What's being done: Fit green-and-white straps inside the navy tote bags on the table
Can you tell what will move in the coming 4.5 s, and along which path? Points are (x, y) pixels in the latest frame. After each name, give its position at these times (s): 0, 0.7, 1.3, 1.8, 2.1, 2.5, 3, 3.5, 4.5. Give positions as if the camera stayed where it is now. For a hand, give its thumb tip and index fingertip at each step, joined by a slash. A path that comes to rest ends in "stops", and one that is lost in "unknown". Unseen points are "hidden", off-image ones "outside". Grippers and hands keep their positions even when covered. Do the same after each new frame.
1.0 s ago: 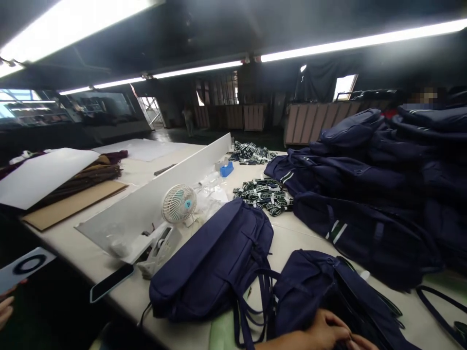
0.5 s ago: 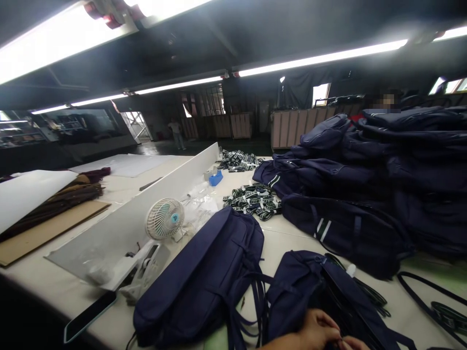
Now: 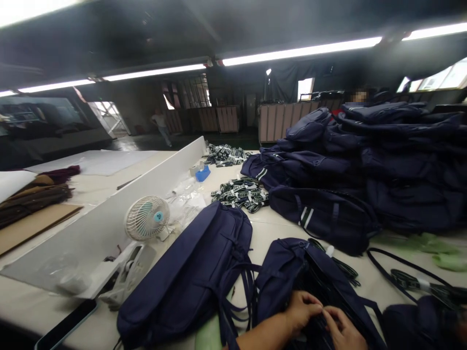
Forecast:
navy tote bag with striped lining: (310, 297) (313, 324) (312, 323) (312, 324) (312, 324) (313, 324) (312, 326) (317, 328) (340, 334)
left hand: (324, 307)/(321, 305) (329, 309)/(326, 307) (327, 309)/(323, 306) (324, 311)/(324, 312) (326, 311)/(324, 311) (327, 312)/(321, 303) (324, 313)/(325, 313) (273, 297)/(276, 298) (290, 288)/(283, 272)

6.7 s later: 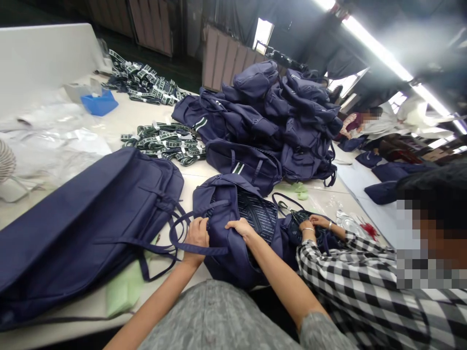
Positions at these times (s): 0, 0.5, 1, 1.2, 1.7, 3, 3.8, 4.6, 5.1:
left hand: (206, 232)/(211, 222) (206, 231)/(210, 226) (207, 230)/(210, 227) (206, 230)/(211, 227) (207, 228)/(209, 226) (208, 230)/(210, 229) (208, 230)/(210, 233) stops

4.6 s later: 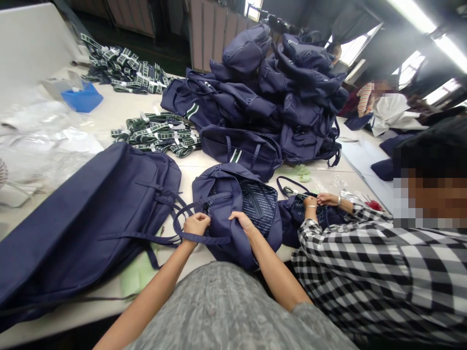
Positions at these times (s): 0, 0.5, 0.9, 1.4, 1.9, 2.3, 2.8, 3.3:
left hand: (207, 220)/(208, 221) (207, 221)/(207, 222) (203, 242)/(202, 245) (200, 250)/(201, 252) (199, 245)/(197, 248) (198, 245)/(197, 247) (193, 261)/(196, 256) (210, 219)/(205, 218)

